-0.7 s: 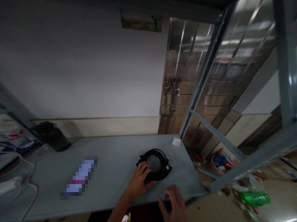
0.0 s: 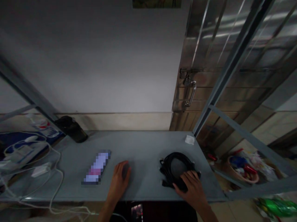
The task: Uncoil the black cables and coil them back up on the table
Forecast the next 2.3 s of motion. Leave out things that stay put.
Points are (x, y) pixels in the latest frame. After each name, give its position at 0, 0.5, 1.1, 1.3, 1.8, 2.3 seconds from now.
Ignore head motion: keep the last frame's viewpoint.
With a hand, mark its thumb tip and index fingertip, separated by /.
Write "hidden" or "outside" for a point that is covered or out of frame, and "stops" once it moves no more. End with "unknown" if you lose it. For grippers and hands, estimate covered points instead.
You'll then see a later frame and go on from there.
right hand: (176, 182)/(179, 177) (175, 180)/(178, 176) (172, 162)/(176, 162) (172, 160)/(176, 160) (173, 160)/(175, 160) (177, 158)/(175, 158)

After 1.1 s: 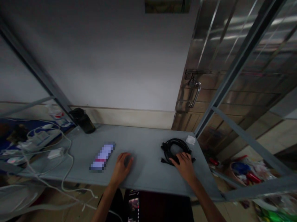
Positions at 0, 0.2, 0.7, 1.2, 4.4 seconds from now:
black cable: hidden hidden hidden (177, 148) (153, 178)
left hand: (132, 157)/(131, 155) (132, 157)/(131, 155) (131, 158)/(131, 156) (130, 158)/(130, 157) (110, 188)/(112, 181)
right hand: (171, 158)/(176, 159) (171, 157)/(175, 158) (173, 156)/(174, 157) (176, 155)/(175, 155) (217, 203)/(205, 189)

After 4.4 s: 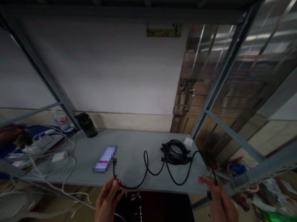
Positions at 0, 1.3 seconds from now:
black cable: (155, 173) (137, 154)
left hand: (117, 183)/(117, 179) (134, 165)/(135, 162)
right hand: (211, 190)/(201, 180) (172, 161)/(172, 152)

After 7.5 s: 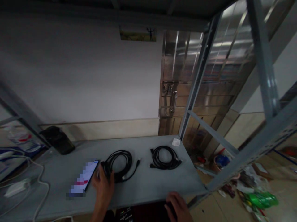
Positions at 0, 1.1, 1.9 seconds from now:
black cable: (119, 166) (124, 159) (124, 159)
black cable: hidden (167, 157) (174, 147)
left hand: (114, 170)/(105, 164) (121, 174)/(114, 162) (118, 175)/(113, 166)
right hand: (169, 206)/(165, 203) (168, 169)/(170, 168) (175, 147)/(175, 148)

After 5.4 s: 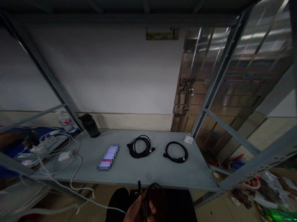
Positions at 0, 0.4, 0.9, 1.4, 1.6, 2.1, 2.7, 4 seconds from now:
black cable: hidden hidden (141, 147) (140, 145) (140, 145) (148, 145) (148, 145) hidden
black cable: (176, 152) (176, 152) (176, 152) (176, 152) (176, 152) (176, 152) (177, 154) (161, 178)

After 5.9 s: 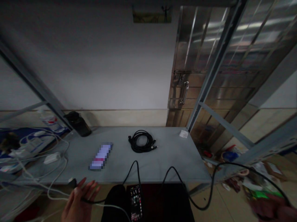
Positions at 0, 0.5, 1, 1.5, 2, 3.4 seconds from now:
black cable: (174, 171) (143, 172) (169, 157) (170, 157) (169, 156) (146, 148)
left hand: (82, 184)/(87, 181) (140, 186)/(141, 179) (141, 207)/(139, 197) (132, 215)/(134, 198) (129, 216)/(134, 200) (140, 159)/(136, 153)

